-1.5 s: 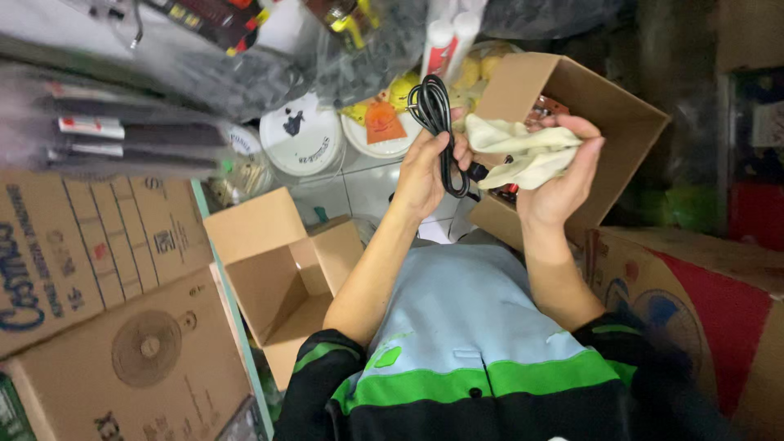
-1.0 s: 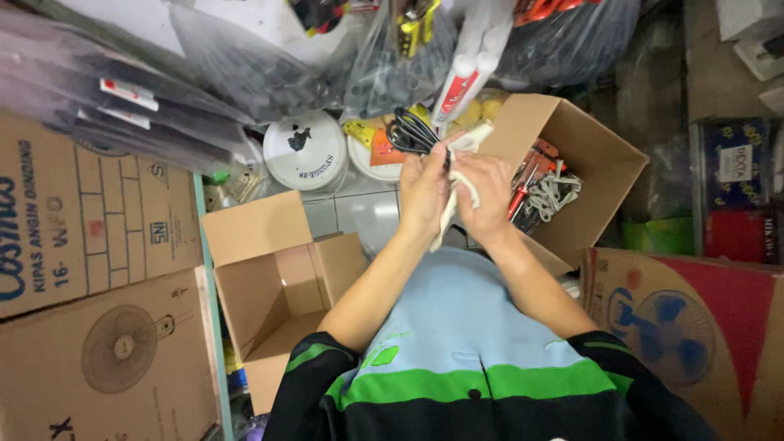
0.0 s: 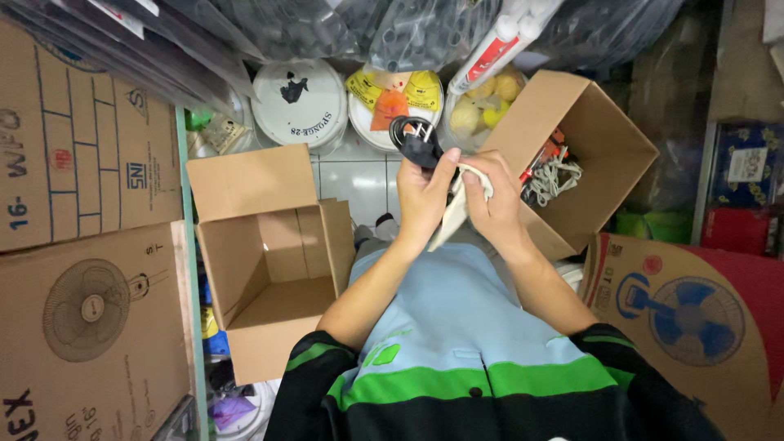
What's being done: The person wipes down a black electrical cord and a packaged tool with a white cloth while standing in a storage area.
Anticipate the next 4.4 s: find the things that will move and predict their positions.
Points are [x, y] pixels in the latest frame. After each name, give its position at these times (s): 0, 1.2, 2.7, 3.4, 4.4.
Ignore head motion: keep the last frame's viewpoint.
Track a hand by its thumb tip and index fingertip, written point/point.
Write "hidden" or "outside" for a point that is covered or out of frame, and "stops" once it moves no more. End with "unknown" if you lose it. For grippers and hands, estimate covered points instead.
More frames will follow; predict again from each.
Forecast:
black coiled power cord: [419, 145] [419, 145] [427, 147] [428, 114] [468, 137]
white cloth: [458, 203] [474, 190] [497, 146] [499, 163] [486, 153]
left hand: [451, 151]/[445, 152] [450, 160]/[440, 151] [451, 150]/[440, 148] [457, 116]/[448, 114] [468, 159]/[457, 155]
right hand: [472, 173]/[468, 163] [467, 175]/[465, 153] [478, 134]/[475, 129] [482, 136]/[487, 115] [477, 97]/[473, 85]

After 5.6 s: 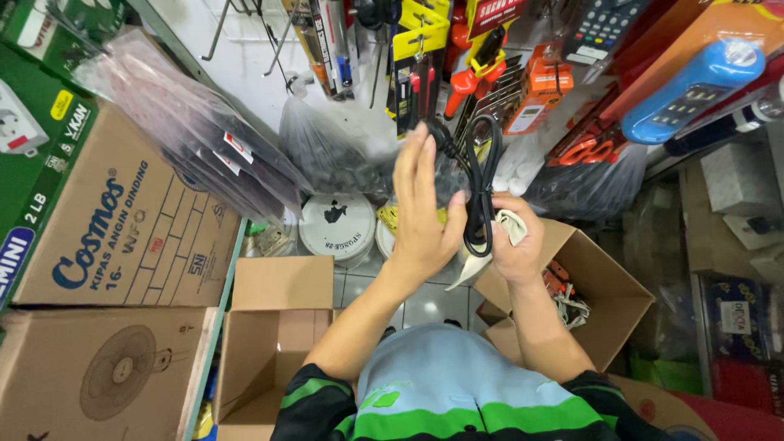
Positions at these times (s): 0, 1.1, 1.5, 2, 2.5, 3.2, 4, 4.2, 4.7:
black coiled power cord: [479, 184] outside outside outside outside hidden hidden hidden hidden
white cloth: [496, 239] outside outside outside [519, 192] [510, 286] [529, 320] [520, 314] hidden
left hand: [457, 192]/[435, 143] outside outside outside [496, 221]/[497, 155] [500, 302]/[507, 265] [529, 303]/[539, 277] [531, 289]/[533, 257] [532, 288]/[534, 255]
right hand: [491, 222]/[491, 204] outside outside outside [533, 189]/[539, 160] [526, 287]/[513, 270] [533, 300]/[538, 296] [521, 294]/[531, 291] [515, 295]/[515, 301]

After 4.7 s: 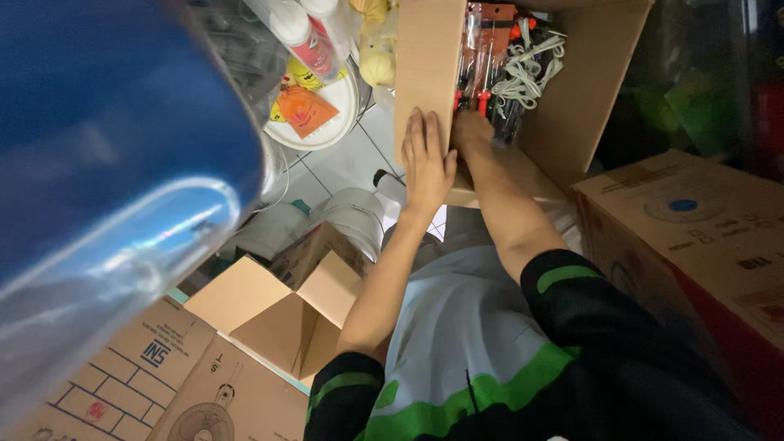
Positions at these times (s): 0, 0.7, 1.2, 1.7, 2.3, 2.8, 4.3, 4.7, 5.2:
white cloth: hidden hidden [486, 148] [470, 244] [263, 306] [311, 345] [361, 319] [346, 329] [348, 308]
red soldering iron in orange package: [486, 71] [487, 65] [473, 85] [376, 152] [304, 243] [315, 293] [272, 291] [208, 312] [194, 365]
left hand: [454, 152]/[428, 112] [449, 153]/[426, 114] [456, 144]/[433, 114] [362, 174]/[417, 166] [293, 276]/[339, 256] [299, 343]/[333, 282] [315, 345]/[263, 293] [276, 347]/[263, 291] [226, 378]/[214, 321]
right hand: [457, 119]/[463, 121] [450, 119]/[481, 99] [466, 136]/[488, 119] [465, 220]/[457, 201] [266, 294]/[237, 291] [311, 333]/[285, 341] [373, 312]/[359, 305] [361, 328]/[343, 337] [357, 302]/[343, 298]

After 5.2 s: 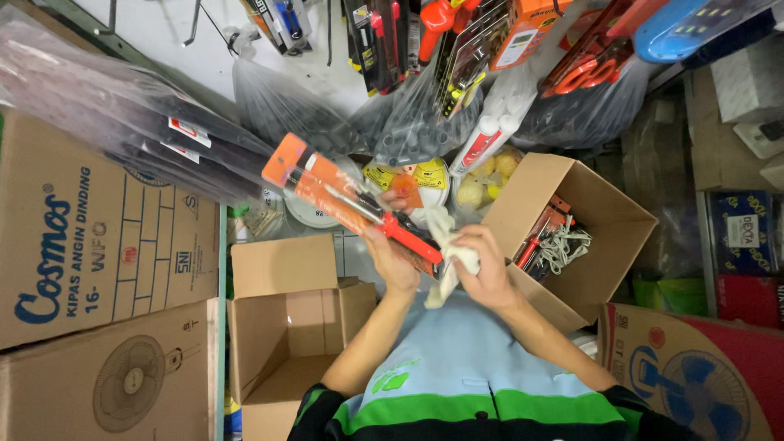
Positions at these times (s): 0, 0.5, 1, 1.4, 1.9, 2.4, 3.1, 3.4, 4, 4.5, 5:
white cloth: [450, 254] [466, 255] [464, 253] [444, 260] [405, 242] [394, 226] [393, 211] [389, 189] [388, 163] [387, 162] [378, 163]
red soldering iron in orange package: [355, 206] [400, 203] [394, 206] [397, 206] [364, 181] [363, 158] [360, 141] [365, 119] [366, 93] [364, 83] [358, 76]
left hand: [369, 226]/[380, 194] [396, 225]/[417, 196] [390, 229]/[404, 206] [396, 237]/[380, 210] [371, 220]/[334, 190] [365, 197]/[331, 163] [364, 178]/[332, 145] [366, 153]/[336, 119] [365, 126]/[337, 91] [363, 118]/[340, 83] [349, 115]/[335, 78]
right hand: [454, 256]/[459, 238] [466, 233]/[467, 217] [455, 246]/[460, 223] [423, 263]/[435, 215] [390, 246]/[400, 184] [381, 225]/[395, 167] [379, 204]/[390, 147] [378, 179]/[391, 124] [378, 150]/[393, 99] [375, 149]/[392, 94] [367, 155]/[378, 101]

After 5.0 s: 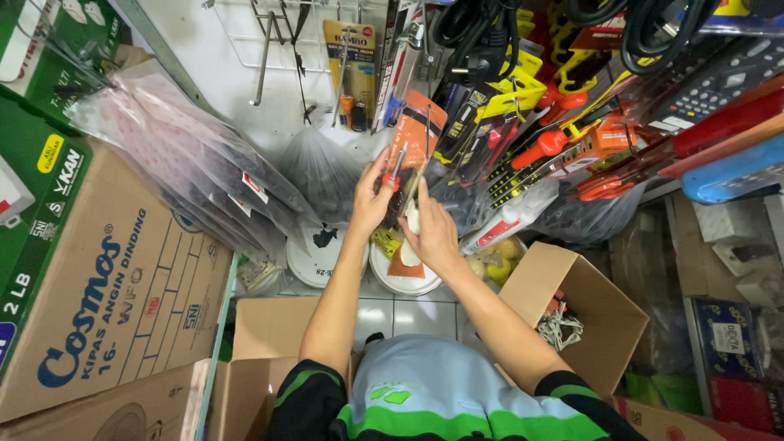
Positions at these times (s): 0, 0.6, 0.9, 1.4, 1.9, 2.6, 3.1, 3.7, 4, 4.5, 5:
white cloth: [412, 230] [415, 233] [445, 236] [525, 326] [511, 365] hidden hidden [539, 387] [549, 380] [574, 266] [560, 273]
red soldering iron in orange package: [535, 322] [535, 322] [535, 322] [535, 322] [547, 314] [545, 312] [555, 310] [557, 316] [523, 290] [508, 297] [508, 307]
left hand: [390, 182]/[387, 150] [405, 186]/[386, 155] [434, 233]/[429, 201] [522, 329]/[535, 303] [547, 345]/[560, 326] [530, 339]/[542, 325] [540, 350]/[558, 337] [543, 317]/[538, 305] [526, 279]/[540, 286] [513, 290]/[523, 277] [510, 297]/[523, 297]
right hand: [401, 221]/[426, 178] [411, 218]/[430, 177] [437, 240]/[456, 202] [521, 325]/[539, 309] [532, 335]/[538, 328] [537, 308]/[542, 331] [526, 333]/[529, 320] [544, 359]/[553, 338] [544, 353]/[550, 320] [551, 283]/[571, 261] [549, 274]/[559, 271]

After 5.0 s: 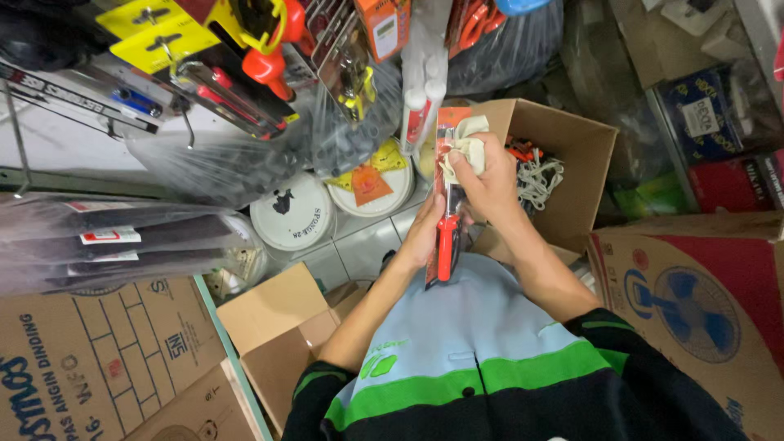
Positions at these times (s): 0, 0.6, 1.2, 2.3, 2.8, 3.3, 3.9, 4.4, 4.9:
white cloth: [466, 147] [450, 128] [454, 152] [455, 232] [423, 201] [432, 240] [422, 227] [418, 237] [424, 206]
red soldering iron in orange package: [448, 202] [443, 208] [438, 197] [404, 193] [406, 202] [380, 209] [346, 209] [330, 217] [340, 213]
left hand: [439, 195]/[459, 184] [439, 197]/[456, 188] [433, 194]/[444, 173] [395, 183]/[410, 166] [388, 188]/[413, 172] [353, 201]/[377, 191] [315, 208]/[337, 189] [303, 222]/[313, 198] [315, 213]/[326, 192]
right hand: [454, 155]/[464, 145] [439, 156]/[441, 130] [455, 156]/[457, 141] [453, 227]/[450, 213] [434, 249]/[408, 217] [443, 268]/[426, 255] [417, 249]/[415, 222] [411, 249]/[409, 227] [434, 220]/[429, 195]

